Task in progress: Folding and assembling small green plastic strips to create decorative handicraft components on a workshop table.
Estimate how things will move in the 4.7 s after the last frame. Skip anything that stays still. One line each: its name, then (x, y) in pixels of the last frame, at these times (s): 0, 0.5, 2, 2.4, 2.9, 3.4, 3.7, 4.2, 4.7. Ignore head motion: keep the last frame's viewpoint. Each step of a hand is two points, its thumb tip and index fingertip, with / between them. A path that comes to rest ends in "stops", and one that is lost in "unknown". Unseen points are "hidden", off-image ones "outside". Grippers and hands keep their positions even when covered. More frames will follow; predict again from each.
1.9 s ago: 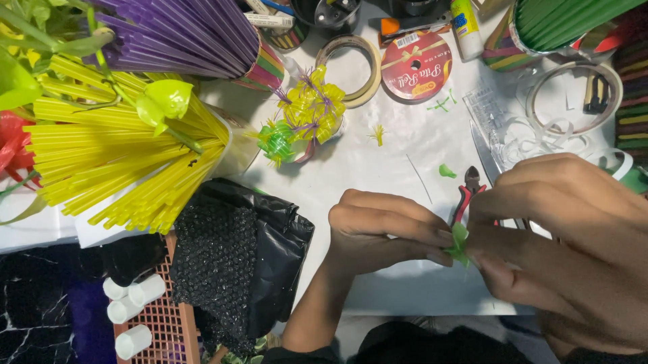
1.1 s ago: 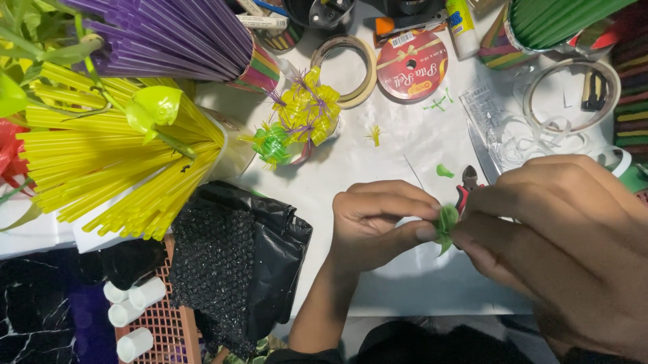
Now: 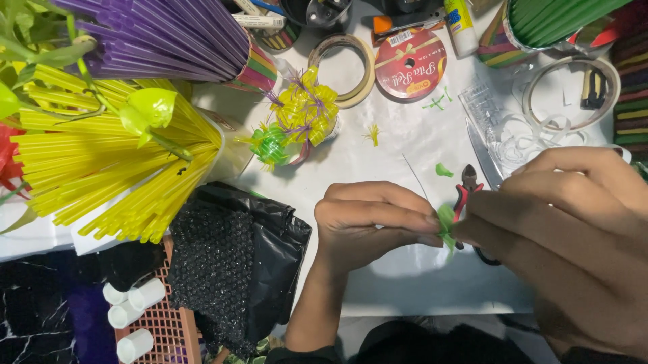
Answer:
green plastic two-leaf sprig: (447, 229) (448, 218) (542, 221) (516, 216) (492, 211) (489, 208) (477, 202) (475, 179) (456, 229)
left hand: (438, 242)/(432, 224) (433, 228)/(433, 217) (521, 263)/(525, 230) (494, 236)/(495, 219) (461, 217)/(466, 210) (462, 213)/(466, 206) (456, 208)/(465, 193) (457, 187)/(459, 170) (438, 212)/(435, 202)
right hand: (525, 246)/(455, 208) (489, 221)/(454, 204) (545, 217)/(516, 222) (519, 208)/(508, 202) (505, 209)/(495, 200) (501, 210)/(492, 198) (490, 198)/(488, 187) (520, 187)/(492, 173) (534, 240)/(501, 233)

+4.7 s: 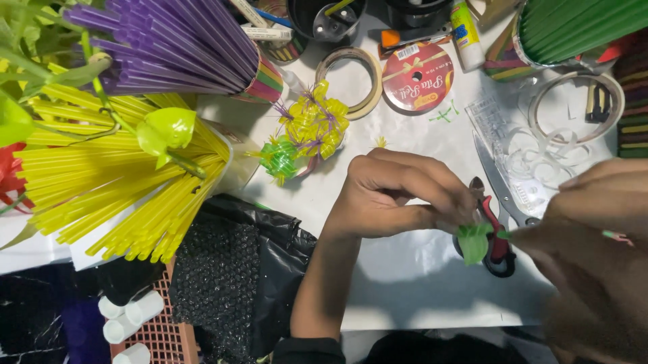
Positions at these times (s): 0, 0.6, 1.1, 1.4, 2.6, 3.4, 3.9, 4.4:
green plastic two-leaf sprig: (474, 241) (476, 248) (480, 234) (483, 222) (484, 216) (482, 207) (484, 204) (494, 216)
left hand: (457, 224)/(455, 215) (457, 245)/(461, 227) (465, 236)/(466, 221) (469, 228)/(470, 215) (468, 211)/(472, 207) (465, 214)/(471, 206) (470, 211)/(470, 204) (473, 213)/(472, 195)
right hand: (550, 252)/(518, 244) (504, 263)/(489, 240) (540, 296)/(486, 235) (552, 286)/(485, 215) (544, 272)/(485, 211) (544, 249)/(485, 204) (515, 231)/(485, 195) (527, 226)/(507, 205)

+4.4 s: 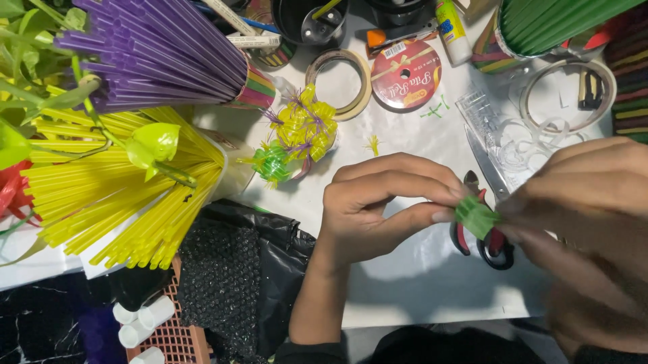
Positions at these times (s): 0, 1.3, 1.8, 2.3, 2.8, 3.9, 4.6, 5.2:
green plastic two-leaf sprig: (476, 216) (473, 230) (475, 220) (474, 209) (473, 210) (491, 223) (494, 232) (496, 228)
left hand: (455, 214)/(453, 196) (460, 239)/(449, 225) (465, 231)/(454, 218) (465, 217)/(461, 210) (460, 221)/(456, 210) (469, 233)/(461, 218) (474, 236)/(468, 219) (469, 232)/(471, 225)

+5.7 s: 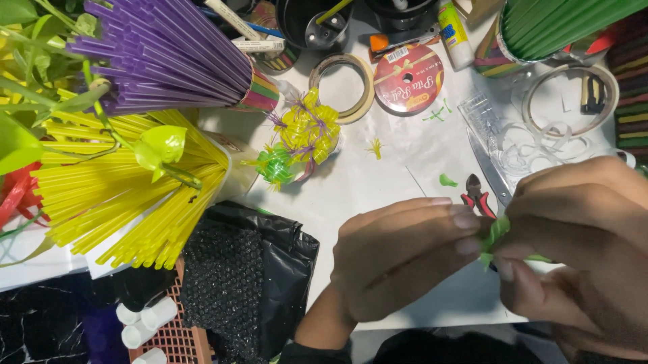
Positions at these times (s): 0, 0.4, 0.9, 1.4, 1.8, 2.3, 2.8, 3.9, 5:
green plastic two-leaf sprig: (493, 241) (470, 245) (478, 278) (479, 267) (489, 253) (483, 264) (482, 261) (474, 239) (479, 205)
left hand: (465, 258)/(468, 224) (439, 241)/(451, 221) (465, 258)/(448, 258) (455, 259)/(451, 252) (458, 265)/(464, 241) (464, 276)/(458, 263) (466, 263)/(459, 260) (447, 256)/(445, 224) (460, 226)/(464, 213)
right hand: (500, 264)/(485, 246) (504, 272)/(510, 270) (483, 293)/(500, 296) (488, 270)/(521, 313) (491, 247)/(526, 277) (480, 281)/(508, 280) (480, 280)/(499, 279) (502, 257)/(482, 238) (494, 201)/(500, 182)

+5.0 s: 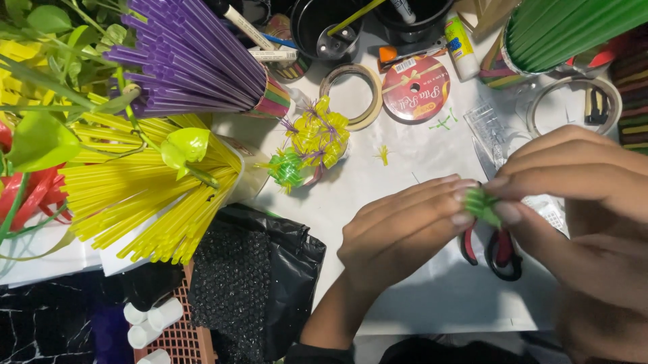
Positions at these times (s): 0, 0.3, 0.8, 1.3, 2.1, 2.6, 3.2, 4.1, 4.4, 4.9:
green plastic two-leaf sprig: (481, 205) (477, 190) (469, 188) (464, 192) (460, 202) (469, 209) (465, 189) (464, 189) (463, 190) (471, 196)
left hand: (463, 225)/(466, 212) (466, 199)/(460, 181) (454, 189)/(448, 161) (453, 195)/(438, 160) (456, 200)/(436, 173) (465, 207)/(440, 182) (453, 188)/(437, 169) (452, 194)/(435, 176) (451, 192)/(422, 180) (458, 202)/(428, 186)
right hand: (496, 202)/(501, 184) (492, 191)/(500, 171) (491, 186)/(494, 143) (483, 194)/(499, 125) (477, 204)/(477, 126) (488, 209)/(478, 130) (487, 178)/(481, 135) (475, 180)/(480, 160) (475, 183)/(476, 167) (485, 189)/(482, 172)

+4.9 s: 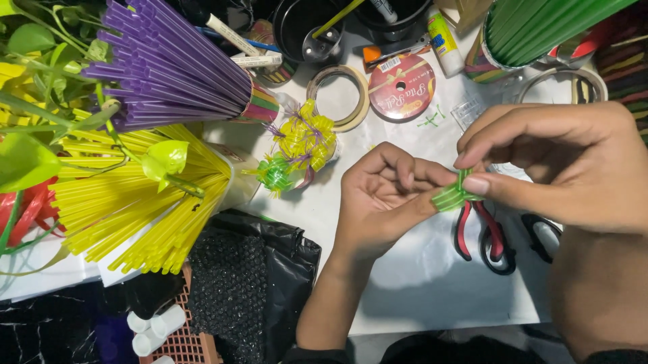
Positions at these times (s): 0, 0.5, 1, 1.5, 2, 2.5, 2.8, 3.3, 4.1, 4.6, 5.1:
green plastic two-leaf sprig: (455, 193) (459, 220) (447, 191) (452, 195) (459, 197) (423, 214) (399, 219) (411, 244) (401, 206) (396, 226) (396, 226)
small folded green plastic strip: hidden hidden hidden hidden (441, 181) hidden hidden hidden (511, 201) (499, 238) (469, 325)
left hand: (442, 200)/(413, 185) (455, 204)/(457, 193) (432, 191)/(431, 201) (447, 205)/(442, 200) (453, 235)/(450, 220) (421, 235)/(412, 224) (403, 237)/(388, 217) (420, 258)/(400, 246) (395, 199)/(406, 185) (373, 218)/(380, 206) (461, 332)/(456, 323)
right hand: (468, 186)/(465, 169) (471, 208)/(457, 146) (472, 186)/(467, 151) (454, 191)/(454, 176) (469, 213)/(465, 172) (514, 138)/(536, 114) (465, 183)/(464, 172) (472, 198)/(445, 176) (489, 218)/(509, 210) (483, 243)/(495, 229) (474, 323)/(491, 315)

